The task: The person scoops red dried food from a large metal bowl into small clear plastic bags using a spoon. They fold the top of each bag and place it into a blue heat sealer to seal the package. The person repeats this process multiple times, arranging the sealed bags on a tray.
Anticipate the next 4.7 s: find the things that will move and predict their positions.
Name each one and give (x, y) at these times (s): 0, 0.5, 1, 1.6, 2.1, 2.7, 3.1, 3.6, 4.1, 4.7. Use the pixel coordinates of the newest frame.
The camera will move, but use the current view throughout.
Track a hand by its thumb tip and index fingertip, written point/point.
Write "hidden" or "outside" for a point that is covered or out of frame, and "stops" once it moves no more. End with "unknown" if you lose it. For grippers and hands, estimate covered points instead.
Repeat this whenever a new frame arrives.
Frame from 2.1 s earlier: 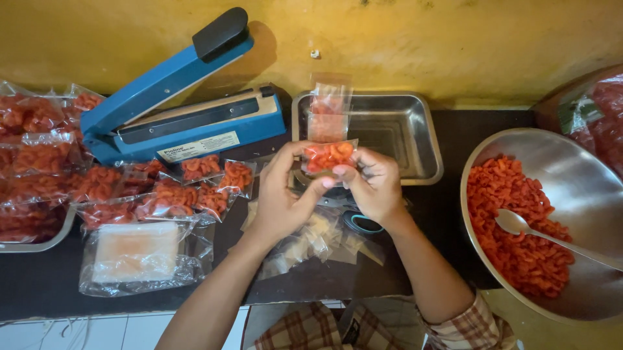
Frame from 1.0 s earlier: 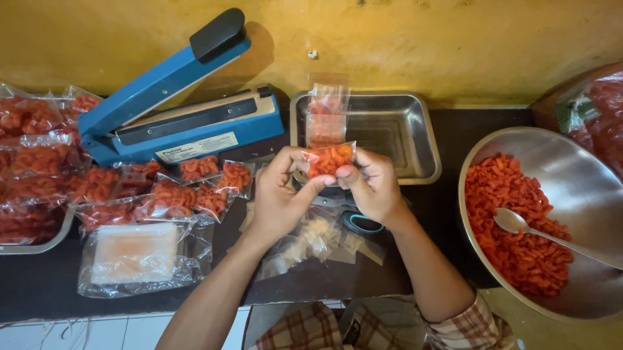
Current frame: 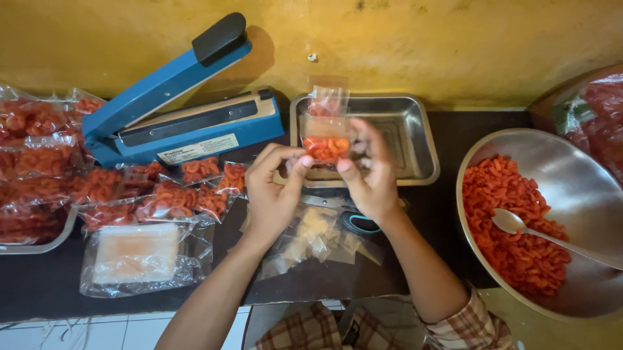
small clear bag of red snacks: (326, 140) (334, 137) (333, 137) (330, 138) (327, 143) (327, 144) (328, 149) (335, 153) (321, 142) (323, 139)
left hand: (308, 159)/(305, 155) (316, 163)/(312, 156) (316, 162)/(314, 153) (313, 159)/(317, 146) (305, 155)/(312, 148) (306, 155)/(314, 152) (317, 161)/(318, 157) (316, 160)/(318, 158) (303, 153)/(310, 155) (312, 161)/(312, 147)
right hand: (336, 157)/(352, 124) (359, 146)/(352, 141) (364, 143)/(350, 140) (352, 148)/(342, 144) (348, 152)/(340, 146) (342, 158)/(335, 152) (338, 165)/(338, 162) (339, 165)/(339, 162) (332, 165)/(333, 153) (330, 168)/(330, 148)

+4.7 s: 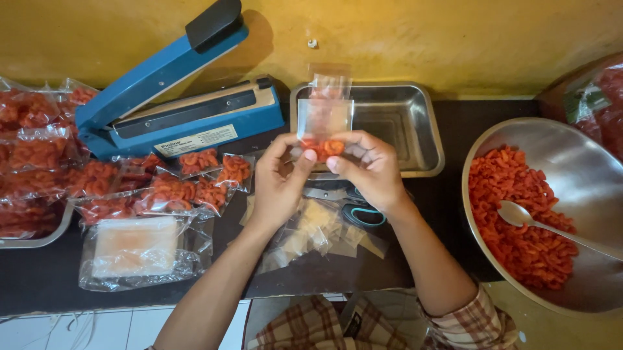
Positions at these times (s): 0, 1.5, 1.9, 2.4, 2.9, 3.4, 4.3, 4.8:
left hand: (313, 154)/(313, 140) (342, 189)/(332, 158) stops
right hand: (332, 161)/(332, 140) (340, 158)/(339, 147) (339, 158)/(338, 147) (335, 158)/(334, 149) stops

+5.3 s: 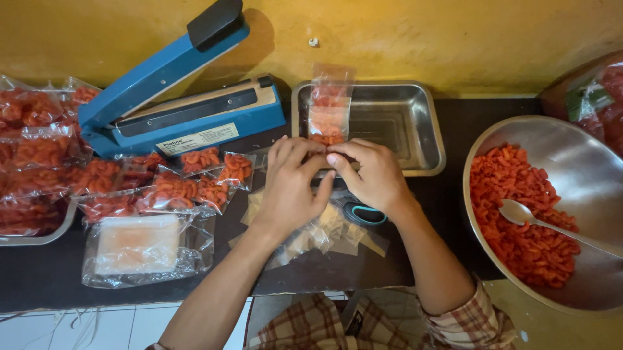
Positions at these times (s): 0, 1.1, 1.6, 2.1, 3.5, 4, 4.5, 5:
small clear plastic bag: hidden hidden hidden hidden hidden hidden (165, 278) (234, 265)
left hand: (331, 176)/(329, 160) (324, 158)/(309, 174) (316, 154)/(312, 156) (300, 173)/(296, 168) (150, 303)/(119, 297) (155, 309)/(123, 290) (159, 301)/(142, 291) (196, 282)/(190, 281)
right hand: (332, 157)/(332, 150) (330, 161)/(331, 153) (324, 158)/(324, 154) (311, 176)/(331, 182) (184, 279)/(185, 269) (182, 282)/(164, 278) (193, 255)/(189, 249) (263, 232)/(259, 226)

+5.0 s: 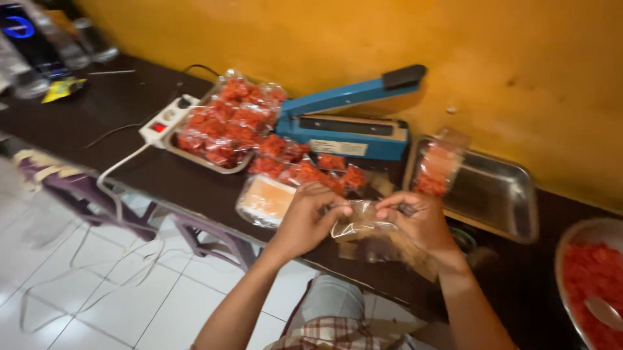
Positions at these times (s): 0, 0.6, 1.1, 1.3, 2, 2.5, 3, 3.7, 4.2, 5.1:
small clear plastic bag: (362, 220) (518, 274) outside outside outside outside outside outside outside outside
metal spoon: (611, 319) (611, 319) outside outside outside outside outside outside outside outside
left hand: (350, 211)/(343, 210) (524, 281)/(535, 248) outside outside outside outside outside outside outside outside
right hand: (382, 212)/(380, 207) (499, 264)/(492, 262) outside outside outside outside outside outside outside outside

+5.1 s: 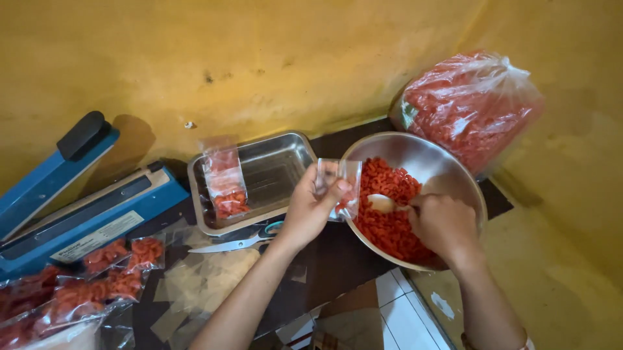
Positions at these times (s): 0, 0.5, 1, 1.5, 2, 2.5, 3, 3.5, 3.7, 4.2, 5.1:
small clear plastic bag: (338, 188) (331, 197) (216, 189) (231, 194) (230, 197) (234, 184) (235, 179) (238, 181) (239, 181) (236, 184) (235, 189)
left hand: (343, 184)/(341, 174) (335, 207)/(325, 168) (217, 194)/(192, 158) (223, 212)/(205, 178) (220, 210)/(204, 177) (225, 210)/(218, 187) (218, 210)/(214, 187) (227, 210)/(223, 196) (226, 209)/(222, 195) (225, 210)/(220, 191) (223, 207)/(223, 206)
right hand: (412, 211)/(413, 209) (356, 211)/(364, 185) (244, 190)/(242, 187) (246, 199)/(246, 194) (245, 207)/(246, 195) (249, 199)/(251, 193) (246, 203)/(243, 187) (245, 204)/(244, 188) (244, 204)/(244, 188) (245, 206)/(239, 188) (250, 204)/(242, 191)

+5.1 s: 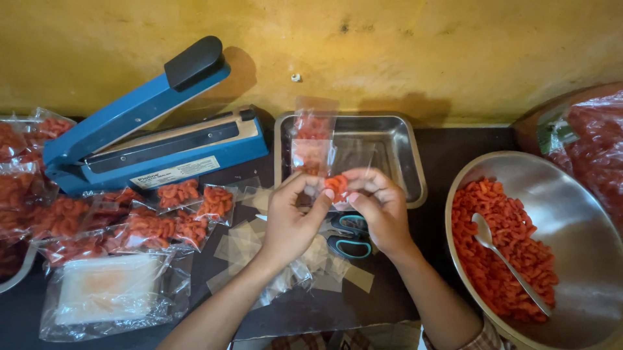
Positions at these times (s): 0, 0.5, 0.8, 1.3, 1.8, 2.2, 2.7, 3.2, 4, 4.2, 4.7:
small clear plastic bag: (344, 174) (349, 179) (342, 185) (348, 192) (428, 225) (493, 207) (531, 210) (539, 216) (536, 217) (540, 220) (541, 230)
metal spoon: (506, 263) (506, 263) (506, 263) (506, 263) (506, 263) (506, 263) (520, 248) (531, 245) (550, 253) (559, 257) outside
left hand: (330, 192)/(328, 191) (334, 198)/(331, 194) (336, 202)/(335, 192) (349, 206)/(343, 198) (439, 268)/(428, 190) (504, 224)/(507, 173) (529, 228)/(544, 179) (524, 236)/(555, 186) (521, 240)/(544, 185) (516, 241)/(546, 189) (499, 241)/(547, 197)
right hand: (352, 195)/(347, 177) (356, 187)/(350, 183) (356, 188)/(353, 185) (352, 194)/(349, 193) (466, 230)/(459, 217) (580, 238)/(584, 222) (538, 260)/(533, 259) (557, 259)/(546, 252) (575, 263)/(565, 255) (588, 268)/(579, 257) outside

